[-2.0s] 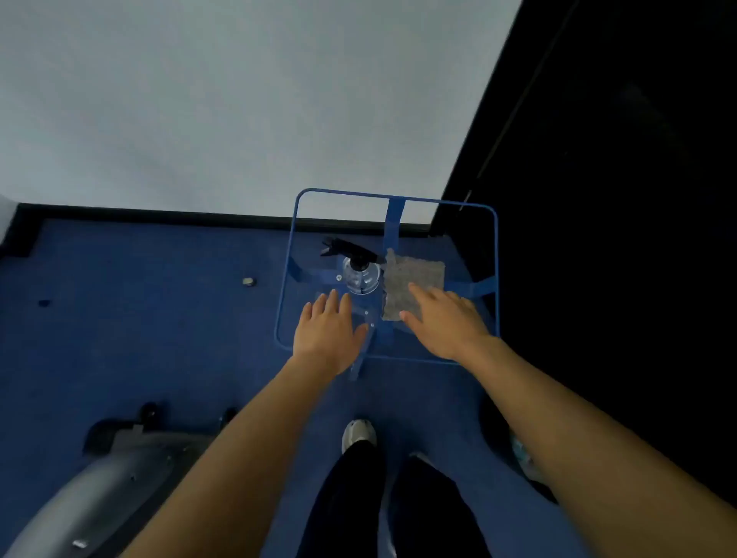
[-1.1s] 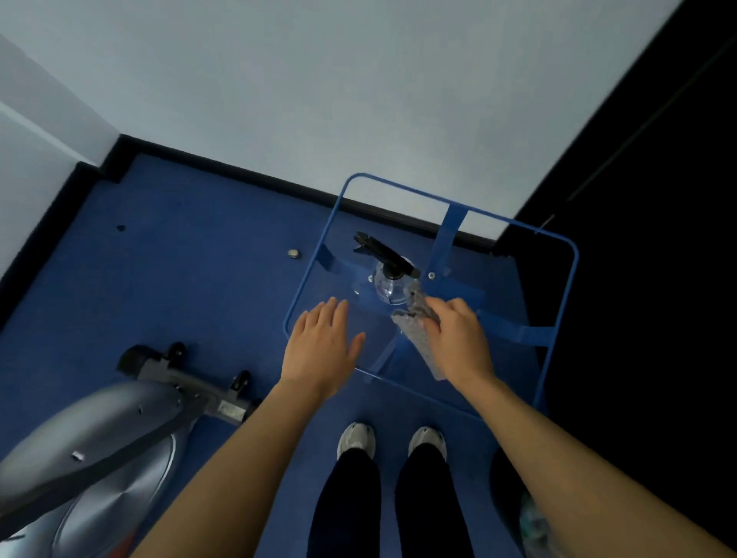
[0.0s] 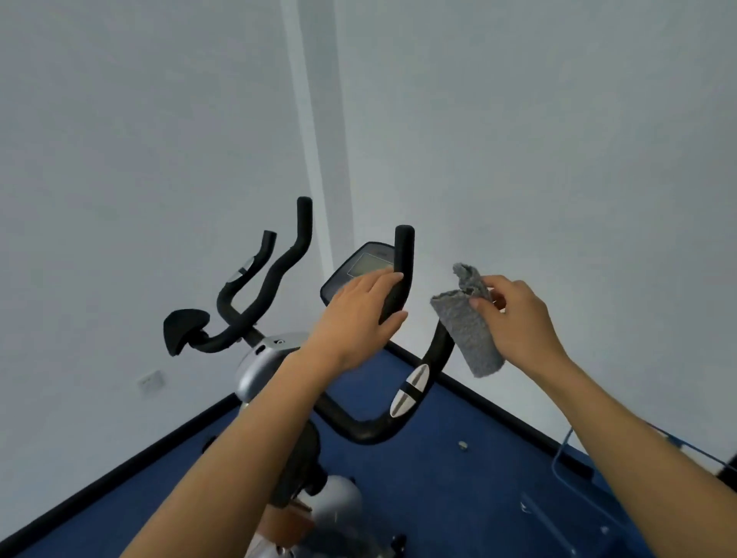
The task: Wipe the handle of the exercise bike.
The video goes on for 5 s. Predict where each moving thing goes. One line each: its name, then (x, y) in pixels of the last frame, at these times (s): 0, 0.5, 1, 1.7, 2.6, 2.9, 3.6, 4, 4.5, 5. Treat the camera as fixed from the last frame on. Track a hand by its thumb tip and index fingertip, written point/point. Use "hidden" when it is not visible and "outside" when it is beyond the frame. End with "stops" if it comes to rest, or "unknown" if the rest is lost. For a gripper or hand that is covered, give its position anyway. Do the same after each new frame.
gray cleaning cloth: (469, 322) (442, 291) (409, 278) (389, 262) (392, 269) (395, 283) (388, 289) (390, 297) (394, 304) (384, 312)
left hand: (405, 309)/(402, 268) (398, 240)/(404, 219) (403, 232)/(412, 220) (405, 231)/(411, 219) (404, 231)/(407, 215) (405, 231)/(406, 214) (402, 236)/(408, 217) (401, 258)/(396, 218) stops
right hand: (472, 295)/(469, 281) (442, 264)/(439, 251) (419, 256)/(418, 247) (397, 251)/(391, 240) (398, 246)/(415, 235) (406, 264)/(413, 256) (400, 263)/(403, 265) (383, 279)/(404, 269) (398, 284)/(403, 275) (386, 295)/(392, 282)

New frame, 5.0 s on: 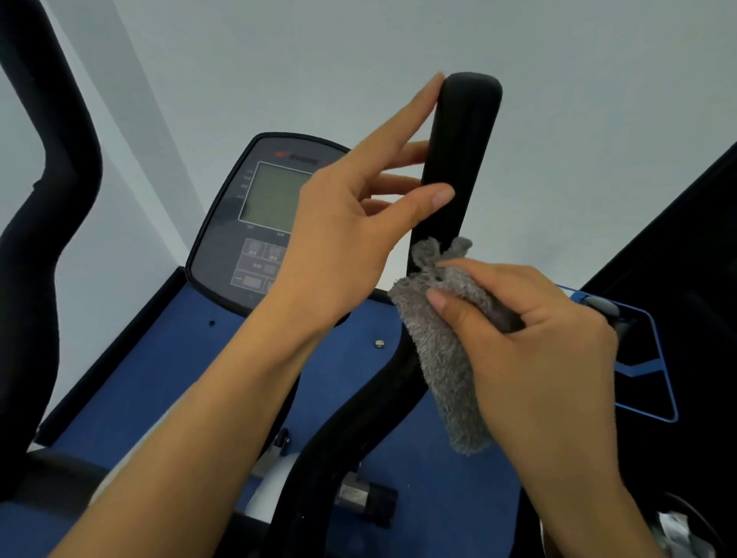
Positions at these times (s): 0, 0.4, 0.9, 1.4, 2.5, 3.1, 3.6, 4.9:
gray cleaning cloth: (449, 339) (445, 367) (450, 352) (471, 410) (404, 440) (383, 464) (358, 507) outside
left hand: (443, 189)/(413, 69) (424, 250)/(407, 150) (430, 243)/(411, 150) (411, 295)/(402, 225) (309, 342)/(347, 344) (226, 417)/(245, 392) (186, 428)/(219, 400) (23, 491)/(121, 450)
right hand: (430, 289)/(436, 250) (432, 319)/(440, 269) (441, 303)/(440, 262) (482, 348)/(477, 314) (404, 401)/(406, 361) (372, 423)/(381, 378) (348, 468)/(353, 412) (322, 550)/(324, 458)

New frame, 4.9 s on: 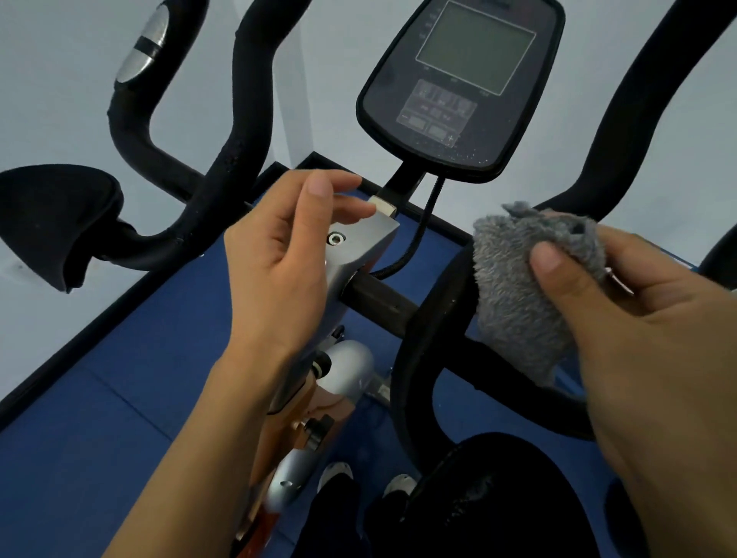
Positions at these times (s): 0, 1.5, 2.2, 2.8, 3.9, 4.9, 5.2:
gray cleaning cloth: (527, 288) (375, 303) (543, 291) (379, 304) (418, 364) (396, 444) (396, 452)
left hand: (313, 165)/(361, 175) (264, 165)/(329, 171) (264, 236)/(314, 227) (256, 255)/(303, 239) (268, 326)/(291, 296) (365, 513)/(345, 409) (366, 526)/(340, 407)
right hand: (552, 247)/(542, 205) (351, 260)/(341, 241) (577, 257)/(540, 220) (359, 306)/(345, 299) (417, 380)/(410, 340) (386, 444)/(417, 443) (382, 440)/(378, 442)

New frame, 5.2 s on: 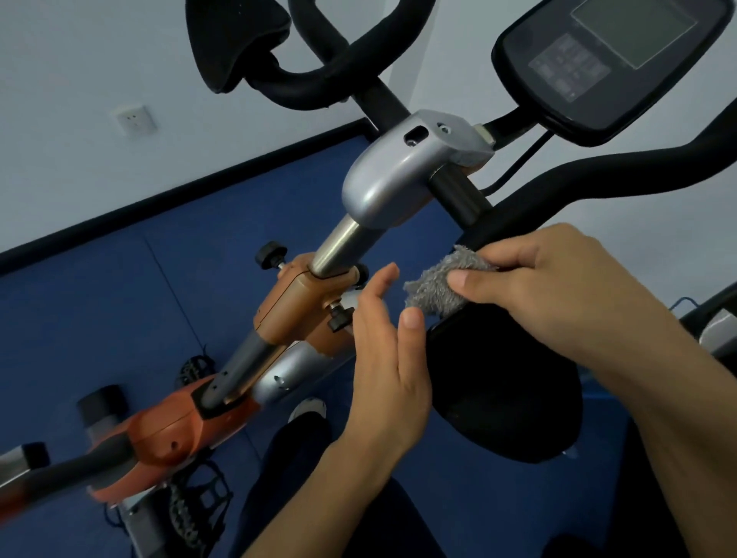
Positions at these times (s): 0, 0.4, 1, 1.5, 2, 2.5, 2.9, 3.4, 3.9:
gray cleaning cloth: (444, 284) (621, 203) (467, 254) (581, 276) (550, 285) (584, 251) (524, 272) (579, 317) (581, 325)
left hand: (413, 305)/(398, 259) (441, 281)/(430, 244) (473, 275)/(434, 229) (523, 193)/(547, 166) (549, 168)/(563, 150) (564, 153)/(581, 137) (570, 158)/(588, 141) (593, 171)/(609, 149) (625, 185)/(632, 160)
right hand: (439, 268)/(432, 274) (658, 119)/(641, 116) (452, 264)/(452, 231) (582, 230)/(614, 209) (534, 261)/(546, 252) (602, 211)/(661, 190) (506, 258)/(530, 248) (562, 303)/(581, 280) (577, 336)/(594, 302)

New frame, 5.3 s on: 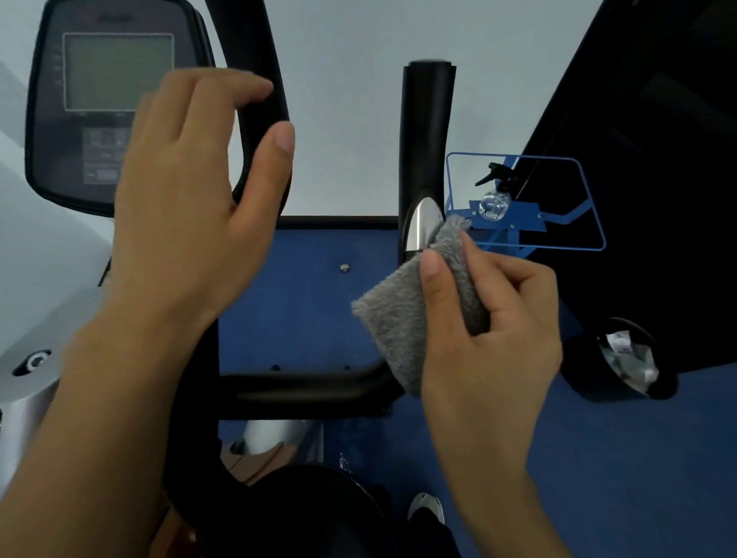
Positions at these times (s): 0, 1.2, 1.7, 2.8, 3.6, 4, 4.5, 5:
gray cleaning cloth: (417, 305) (416, 196) (423, 117) (458, 367) outside outside outside outside
left hand: (267, 114)/(251, 85) (268, 59)/(263, 55) (268, 65)/(268, 64) (106, 329)/(116, 298) (163, 435)/(169, 387) (146, 448)/(166, 391) (158, 436)/(174, 390) (135, 472)/(211, 431)
right hand: (426, 254)/(459, 218) (425, 135)/(444, 117) (418, 43)/(422, 34) (464, 317)/(464, 282) (353, 554)/(361, 489) (346, 544)/(368, 526) outside/(337, 527) outside/(274, 523)

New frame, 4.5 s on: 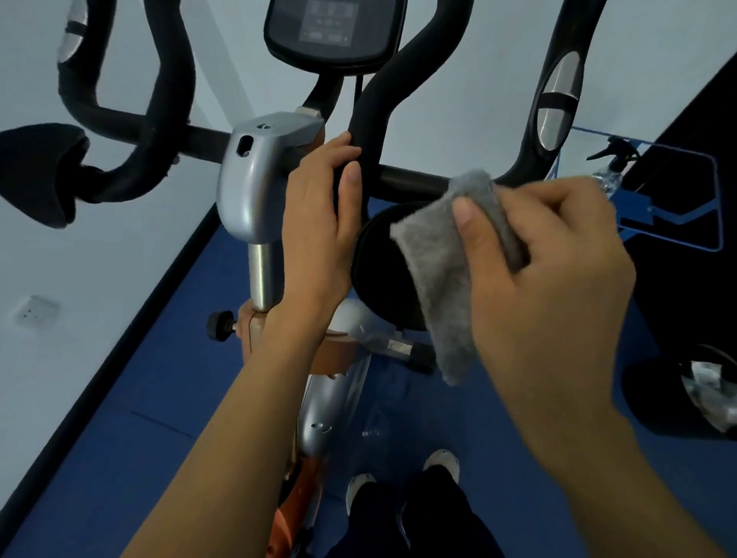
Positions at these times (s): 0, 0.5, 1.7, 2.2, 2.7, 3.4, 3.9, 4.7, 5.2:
gray cleaning cloth: (451, 265) (400, 274) (371, 349) (406, 409) outside hidden outside outside outside
left hand: (349, 166)/(356, 153) (344, 165)/(385, 167) (302, 186)/(313, 170) (198, 479)/(134, 392) unknown
right hand: (464, 202)/(473, 204) (403, 279)/(408, 239) (376, 308)/(371, 268) (342, 367)/(329, 358) unknown

